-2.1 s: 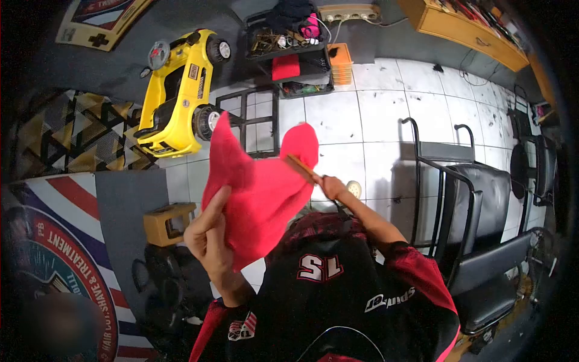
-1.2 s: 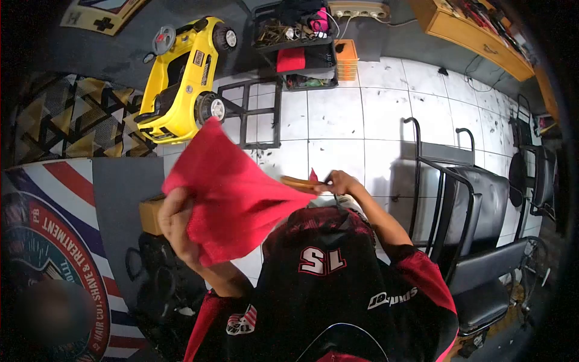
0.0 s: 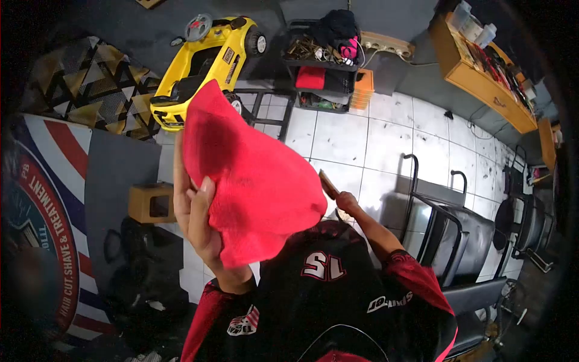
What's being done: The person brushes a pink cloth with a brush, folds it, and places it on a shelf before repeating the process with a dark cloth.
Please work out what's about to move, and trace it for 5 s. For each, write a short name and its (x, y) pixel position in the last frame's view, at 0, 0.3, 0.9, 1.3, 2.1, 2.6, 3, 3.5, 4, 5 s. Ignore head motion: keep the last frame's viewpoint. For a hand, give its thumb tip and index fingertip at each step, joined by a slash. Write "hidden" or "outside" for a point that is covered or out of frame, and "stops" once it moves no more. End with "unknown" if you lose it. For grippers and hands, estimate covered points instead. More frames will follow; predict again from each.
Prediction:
pink cloth: (252, 181) (257, 172) (219, 175) (202, 149) (248, 189) (265, 191) (254, 161) (263, 188) (235, 152) (275, 182)
wooden brush: (331, 188) (303, 139) (320, 174) (306, 170) (262, 159) (277, 154) (315, 104) (295, 196) (303, 178) (300, 214)
left hand: (211, 184)/(182, 137) (235, 162)/(195, 139) (175, 174)/(152, 159) (176, 148)/(156, 135) (245, 192)/(236, 168) (253, 200)/(251, 196) (223, 152)/(227, 140) (238, 206)/(247, 204) (206, 175)/(200, 155) (246, 220)/(252, 218)
right hand: (332, 192)/(337, 196) (315, 172)/(303, 183) (324, 188)/(327, 189) (278, 195)/(275, 193) (260, 213)/(262, 184) (293, 188)/(292, 176) (316, 141)/(318, 130) (310, 220)/(308, 214) (292, 176)/(295, 163) (316, 229)/(315, 228)

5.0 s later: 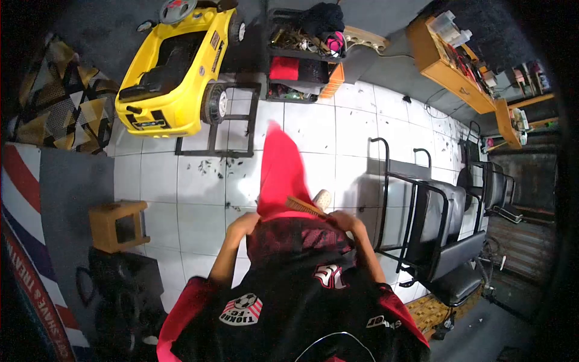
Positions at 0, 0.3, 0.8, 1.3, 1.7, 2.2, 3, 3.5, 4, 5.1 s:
pink cloth: (281, 179) (300, 182) (296, 163) (316, 181) (318, 180) (295, 184) (292, 183) (324, 206) (308, 215) (338, 283)
wooden brush: (309, 209) (337, 143) (324, 188) (370, 161) (377, 186) (340, 200) (337, 216) (375, 219) (351, 226) (361, 294)
left hand: (258, 227)/(264, 223) (259, 170)/(271, 150) (266, 209)/(273, 208) (278, 170)/(283, 171) (281, 168)/(282, 166) (325, 192)/(330, 182) (310, 205)/(323, 191) (295, 211)/(302, 202) (288, 223)/(288, 210) (330, 282)/(333, 274)
right hand: (330, 221)/(327, 219) (347, 174)/(345, 168) (341, 207)/(340, 201) (364, 186)/(367, 169) (366, 201)/(368, 188) (330, 206)/(332, 197) (326, 224)/(325, 205) (349, 224)/(354, 180) (332, 225)/(331, 214) (351, 285)/(357, 282)

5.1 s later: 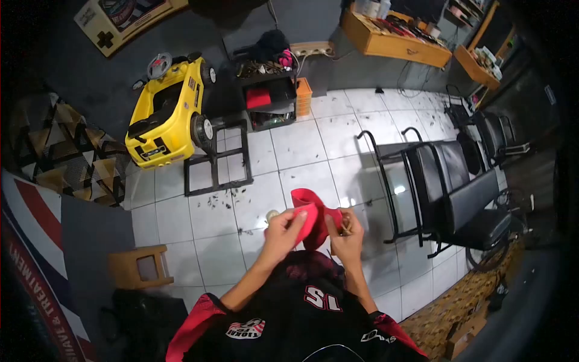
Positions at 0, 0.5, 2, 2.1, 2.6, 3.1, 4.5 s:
pink cloth: (313, 217) (316, 270) (265, 289) (266, 296) (253, 293) (229, 279) (245, 283)
wooden brush: (345, 226) (333, 281) (283, 316) (285, 310) (270, 299) (305, 283) (330, 289)
left hand: (302, 215)/(306, 210) (306, 274)/(309, 269) (256, 301)/(258, 293) (257, 304)/(259, 295) (230, 296)/(229, 292) (174, 272)/(171, 266) (186, 271)/(188, 266)
right hand: (329, 217)/(335, 214) (318, 278)/(323, 278) (266, 308)/(270, 301) (269, 304)/(274, 298) (266, 299)/(269, 296) (303, 282)/(299, 273) (320, 283)/(322, 281)

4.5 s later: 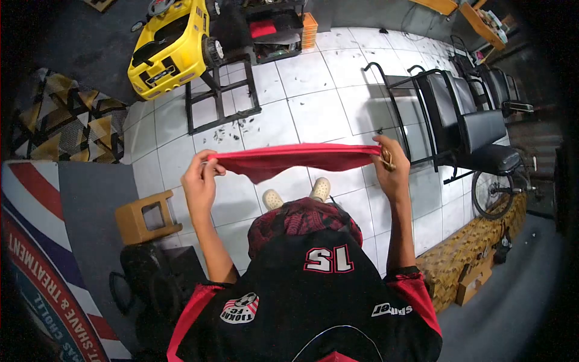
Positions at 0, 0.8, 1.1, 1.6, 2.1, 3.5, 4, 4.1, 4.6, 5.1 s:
pink cloth: (289, 158) (298, 142) (300, 194) (300, 178) (287, 127) (320, 140) (330, 147) (330, 150) (337, 159) (313, 165)
wooden brush: (386, 158) (371, 183) (368, 200) (374, 199) (376, 171) (372, 167) (354, 182) (351, 181) (349, 185) (363, 181)
left hand: (211, 160)/(214, 154) (243, 183)/(249, 176) (243, 196)/(246, 192) (245, 190)/(246, 185) (244, 173)/(246, 165) (281, 146)/(275, 137) (316, 169)/(316, 155) (316, 170)/(315, 155) (324, 177)/(326, 160) (288, 155)/(292, 146)
right hand: (374, 154)/(377, 149) (366, 177)/(360, 170) (360, 187)/(360, 186) (362, 179)/(361, 176) (373, 162)/(370, 156) (366, 146)/(372, 140) (337, 177)/(330, 162) (334, 178)/(329, 164) (330, 172)/(336, 164) (343, 169)/(342, 160)

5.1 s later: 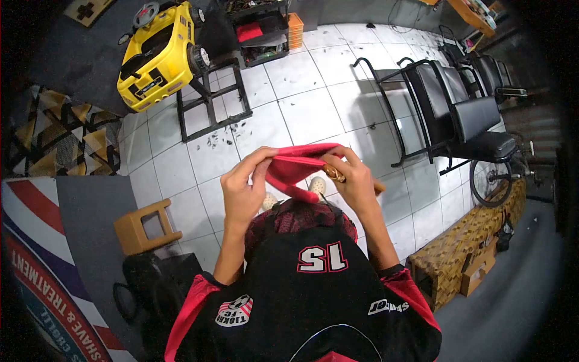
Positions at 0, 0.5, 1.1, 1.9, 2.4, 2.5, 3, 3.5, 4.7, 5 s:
pink cloth: (295, 167) (276, 167) (264, 168) (273, 164) (262, 166) (262, 168) (262, 166) (258, 169) (267, 181) (275, 166)
wooden brush: (348, 179) (348, 182) (349, 182) (358, 171) (342, 177) (338, 181) (341, 174) (341, 172) (350, 190) (356, 171)
left hand: (267, 159)/(271, 150) (243, 150)/(247, 142) (219, 148)/(229, 137) (235, 149)/(239, 142) (229, 141)/(234, 134) (231, 141)/(237, 135) (228, 144)/(238, 136) (225, 147)/(234, 138) (232, 151)/(241, 143) (229, 146)/(233, 138)
right hand: (327, 168)/(325, 160) (323, 188)/(317, 178) (322, 191)/(315, 174) (328, 177)/(331, 168) (316, 203)/(308, 196) (310, 209)/(302, 202) (312, 200)/(302, 191) (311, 196)/(307, 189) (322, 215)/(315, 202) (330, 179)/(334, 167)

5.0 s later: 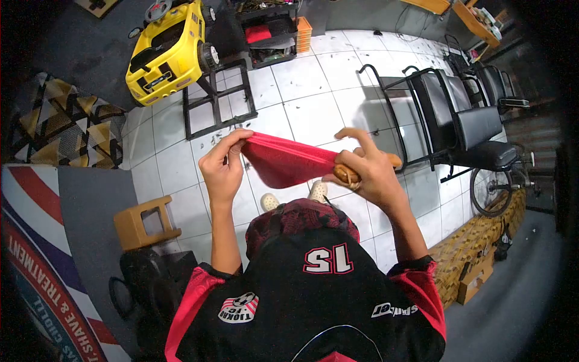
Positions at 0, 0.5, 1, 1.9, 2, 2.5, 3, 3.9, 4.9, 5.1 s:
pink cloth: (286, 161) (309, 158) (347, 170) (288, 140) (299, 137) (315, 155) (309, 205) (311, 229) (306, 183) (307, 148)
wooden brush: (364, 169) (377, 169) (400, 172) (332, 173) (332, 171) (369, 153) (387, 219) (359, 225) (359, 194) (364, 172)
left hand: (241, 139)/(246, 131) (260, 137)/(248, 113) (379, 161)/(364, 138) (316, 107)/(295, 89) (314, 107)/(293, 89) (321, 161)/(315, 132) (269, 247)/(280, 236) (278, 267)/(296, 255) (280, 192)/(273, 170) (278, 173)/(277, 136)
right hand: (338, 176)/(343, 164) (351, 160)/(354, 146) (374, 160)/(378, 145) (326, 175)/(323, 167) (331, 172)/(327, 163) (345, 149)/(341, 133) (371, 240)/(359, 230) (355, 237)/(323, 217) (339, 191)/(339, 173) (342, 175)/(344, 151)

